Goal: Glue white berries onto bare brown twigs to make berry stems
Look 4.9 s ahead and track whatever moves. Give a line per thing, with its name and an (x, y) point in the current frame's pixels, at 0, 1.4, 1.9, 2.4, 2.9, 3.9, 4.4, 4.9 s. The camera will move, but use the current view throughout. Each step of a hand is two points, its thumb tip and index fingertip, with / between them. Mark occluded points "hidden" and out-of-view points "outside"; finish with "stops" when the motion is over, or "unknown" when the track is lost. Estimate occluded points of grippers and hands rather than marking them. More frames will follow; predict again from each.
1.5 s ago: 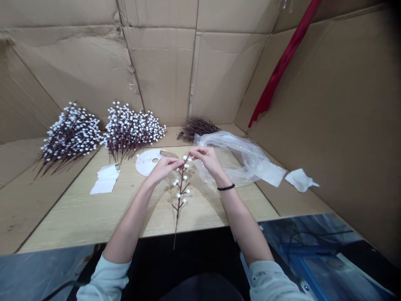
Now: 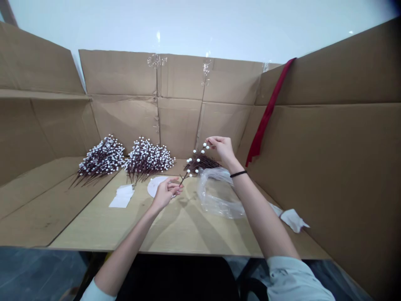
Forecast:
left hand: (182, 187)/(178, 179) (152, 160)/(152, 157) (150, 160)/(151, 158) (157, 152)/(153, 151) (139, 145)/(138, 145) (197, 209)/(209, 198) (199, 215)/(204, 187) (199, 213)/(203, 190)
right hand: (209, 138)/(206, 141) (218, 156)/(219, 159) (243, 168)/(248, 172) (277, 188)/(276, 189) unknown

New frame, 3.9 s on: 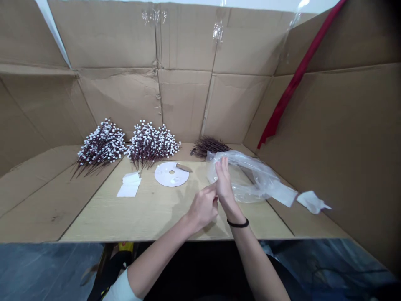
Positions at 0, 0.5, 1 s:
left hand: (215, 199)/(229, 187) (220, 206)/(227, 176) (223, 205)/(227, 179)
right hand: (217, 163)/(224, 154) (242, 169)/(231, 154) (234, 188)/(232, 185)

